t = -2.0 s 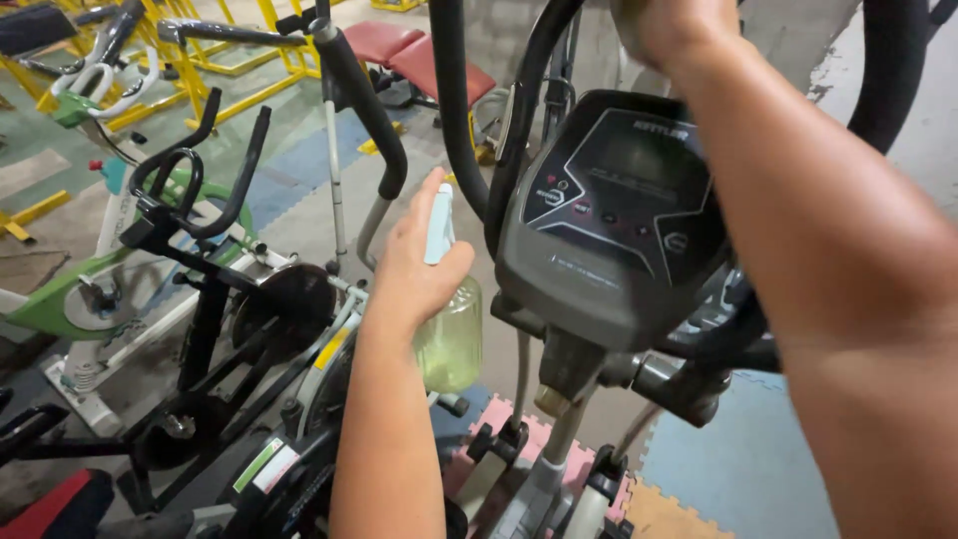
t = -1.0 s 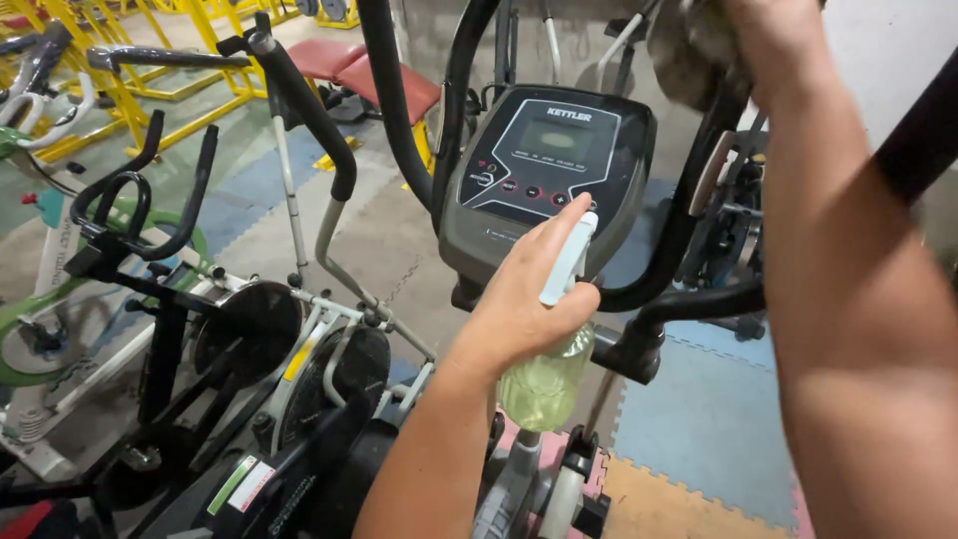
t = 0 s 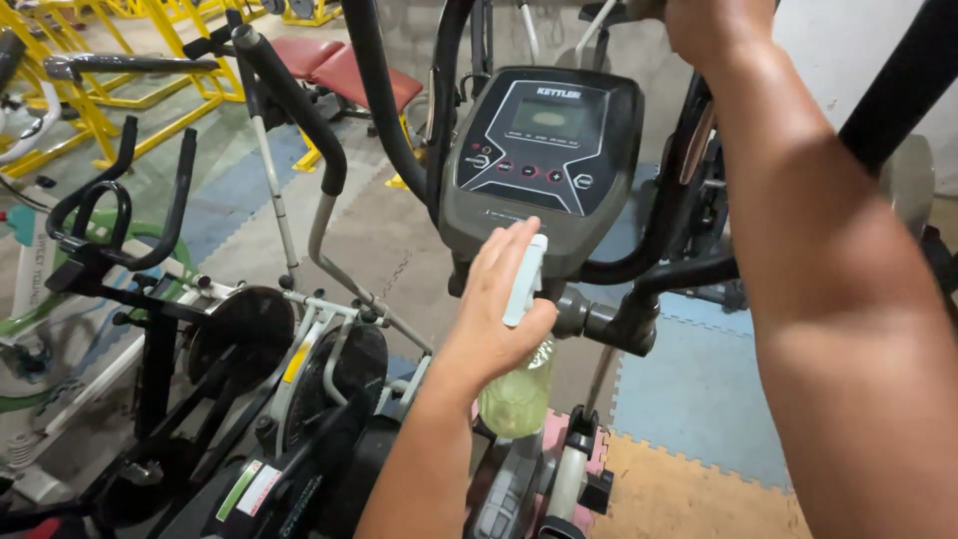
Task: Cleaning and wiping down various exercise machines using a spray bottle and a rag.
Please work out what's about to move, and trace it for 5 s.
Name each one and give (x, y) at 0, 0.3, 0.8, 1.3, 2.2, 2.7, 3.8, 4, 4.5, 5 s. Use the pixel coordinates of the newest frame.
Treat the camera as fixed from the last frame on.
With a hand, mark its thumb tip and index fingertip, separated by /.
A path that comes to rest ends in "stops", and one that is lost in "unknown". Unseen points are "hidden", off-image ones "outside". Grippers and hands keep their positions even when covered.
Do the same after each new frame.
spray bottle with yellow-green liquid: (518, 367) (511, 360) (497, 362) (476, 366) (470, 345) (458, 333) (464, 412) (471, 427) (664, 406) (808, 347)
green-grey cleaning rag: (647, 9) (688, 94) (671, 189) (521, 158) (546, 120) (526, 167) (597, 100) (614, 130) (952, 72) outside
left hand: (541, 303)/(530, 226) (528, 302)/(520, 227) (505, 304)/(484, 227) (481, 302)/(450, 227) (480, 276)/(452, 205) (467, 259)/(429, 190) (484, 335)/(459, 257) (496, 348)/(477, 266) (724, 334)/(723, 236) (884, 274)/(882, 167)
right hand: (673, 11)/(671, 3) (668, 143)/(739, 66) (646, 235)/(657, 178) (455, 219)/(432, 175) (521, 118)/(510, 78) (487, 237)/(453, 194) (590, 101)/(607, 50) (621, 143)/(633, 100) (882, 98)/outside outside

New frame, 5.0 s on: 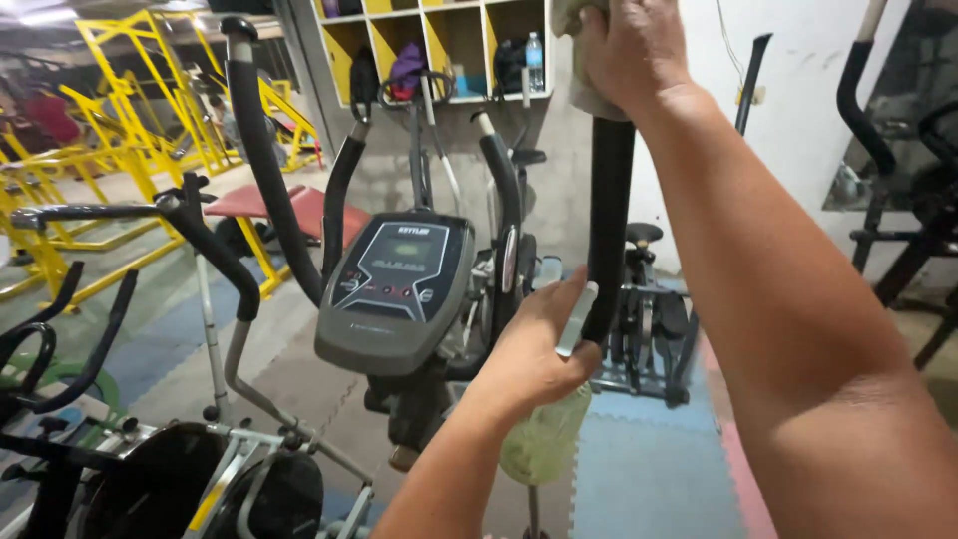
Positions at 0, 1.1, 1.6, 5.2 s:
spray bottle with yellow-green liquid: (548, 416) (566, 329) (604, 234) (584, 340)
green-grey cleaning rag: (590, 52) (613, 237) (662, 89) (652, 195)
left hand: (585, 349)/(577, 268) (584, 248)/(579, 218) (660, 144)/(641, 110) (589, 292)/(589, 248)
right hand: (590, 33)/outside (595, 254)/(661, 200) (631, 121)/(713, 60) (592, 238)/(598, 221)

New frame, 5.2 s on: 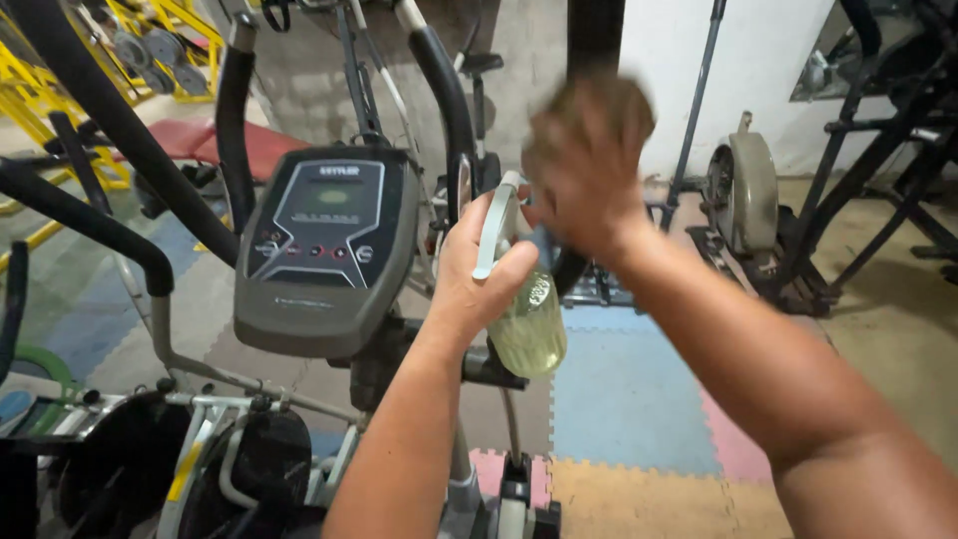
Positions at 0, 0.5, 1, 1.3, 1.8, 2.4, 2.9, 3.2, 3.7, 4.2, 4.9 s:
spray bottle with yellow-green liquid: (524, 302) (558, 326) (561, 369) (568, 385) (540, 425) (531, 445) (522, 428) (529, 446) (544, 422) (555, 406) (508, 439)
green-grey cleaning rag: (591, 120) (578, 117) (565, 115) (587, 225) (571, 190) (537, 305) (606, 251) (545, 289) (596, 246) (575, 310) (552, 376)
left hand: (523, 247)/(521, 194) (562, 271)/(554, 212) (560, 319)/(548, 265) (569, 335)/(557, 289) (541, 374)/(525, 335) (532, 396)/(509, 352) (516, 379)/(497, 344) (520, 394)/(500, 369) (538, 376)/(522, 344) (548, 360)/(529, 324) (507, 397)/(491, 367)

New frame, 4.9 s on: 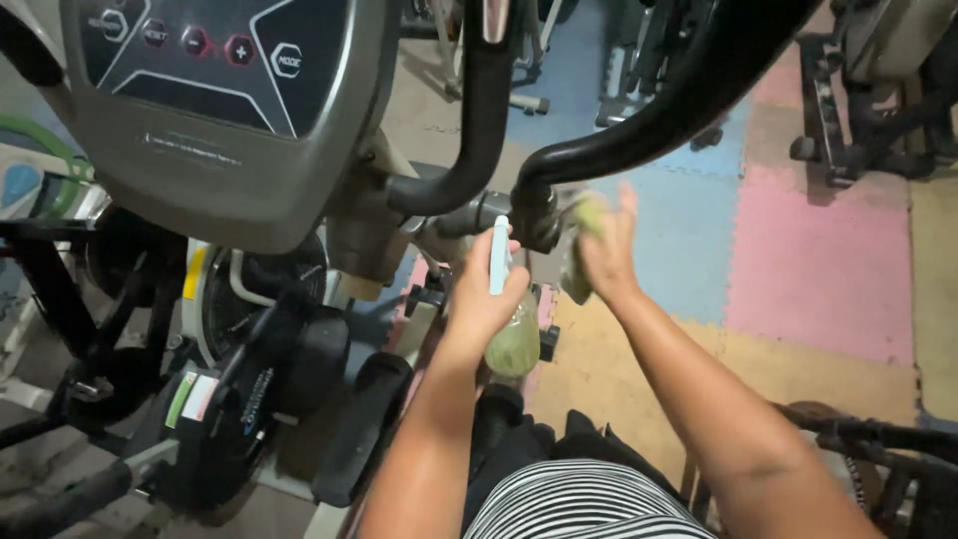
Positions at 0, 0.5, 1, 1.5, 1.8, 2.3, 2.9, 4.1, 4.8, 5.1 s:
spray bottle with yellow-green liquid: (512, 320) (481, 369) (522, 399) outside outside outside outside outside outside outside
green-grey cleaning rag: (581, 240) (559, 241) (563, 276) outside hidden hidden hidden hidden outside outside
left hand: (517, 272)/(502, 230) (492, 320)/(487, 285) (562, 355)/(574, 313) outside/(956, 535) outside unknown
right hand: (581, 219)/(590, 194) (563, 192)/(547, 203) (568, 288)/(549, 293) outside unknown

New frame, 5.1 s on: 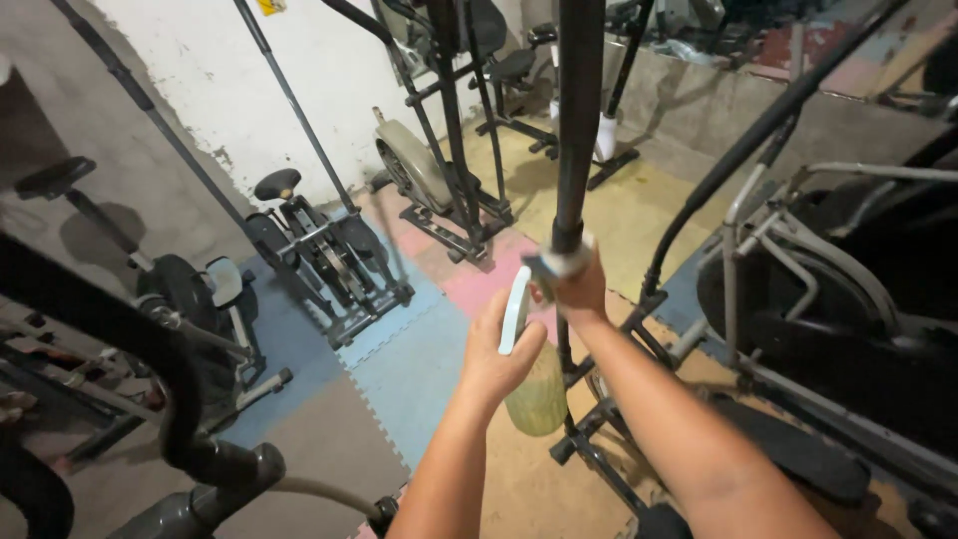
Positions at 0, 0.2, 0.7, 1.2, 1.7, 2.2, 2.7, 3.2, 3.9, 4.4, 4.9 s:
spray bottle with yellow-green liquid: (534, 374) (540, 367) (581, 371) (590, 410) (549, 431) (500, 437) (481, 451) (476, 449) (471, 444) (489, 430) (493, 400)
green-grey cleaning rag: (560, 264) (558, 285) (575, 263) (557, 326) (550, 342) (523, 324) (506, 340) (563, 355) (503, 345) (574, 368) (562, 354)
left hand: (534, 321)/(534, 292) (540, 318)/(537, 291) (570, 333)/(558, 304) (581, 363)/(567, 342) (546, 384)/(540, 364) (501, 395)/(501, 375) (484, 413)/(486, 393) (486, 411)/(489, 393) (481, 412)/(486, 397) (503, 398)/(502, 382) (515, 377)/(515, 352)
right hand: (533, 260)/(557, 239) (541, 285)/(549, 267) (547, 276)/(555, 257) (544, 321)/(543, 308) (546, 326)/(538, 325) (531, 309)/(525, 302) (523, 328)/(515, 321) (558, 356)/(559, 354) (499, 387)/(493, 351) (532, 398)/(567, 370) (548, 379)/(567, 349)

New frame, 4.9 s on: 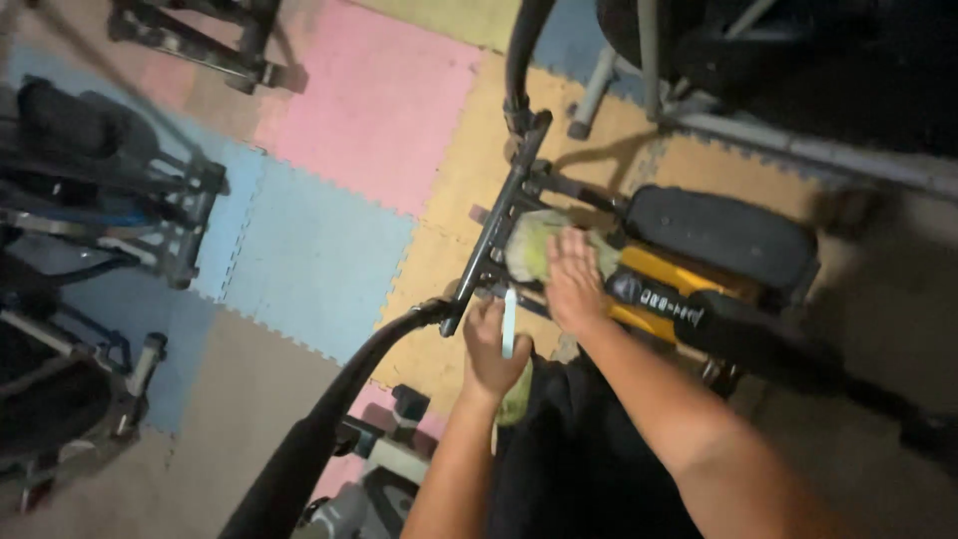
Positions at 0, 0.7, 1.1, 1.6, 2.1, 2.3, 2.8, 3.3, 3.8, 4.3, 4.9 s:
spray bottle with yellow-green liquid: (513, 383) (502, 337) (486, 362) (489, 359) (489, 362) (491, 366) (493, 361) (517, 302) (518, 297) (539, 281) (614, 293)
green-grey cleaning rag: (548, 246) (567, 243) (517, 250) (508, 247) (551, 277) (510, 250) (511, 156) (566, 194) (590, 190) (691, 262) (719, 218)
left hand: (520, 335)/(502, 301) (515, 325)/(498, 270) (499, 327)/(475, 272) (499, 326)/(477, 274) (497, 326)/(475, 275) (499, 327)/(472, 273) (498, 326)/(471, 275) (524, 285)/(505, 234) (528, 281)/(510, 232) (552, 282)/(542, 231) (622, 286)/(634, 239)
right hand: (546, 285)/(551, 237) (555, 282)/(562, 239) (505, 301)/(495, 260) (504, 283)/(491, 254) (550, 295)/(561, 260) (516, 300)/(501, 267) (501, 178)/(498, 145) (568, 210)/(573, 185) (581, 221)/(578, 199) (670, 280)/(676, 264) (686, 245)/(693, 221)

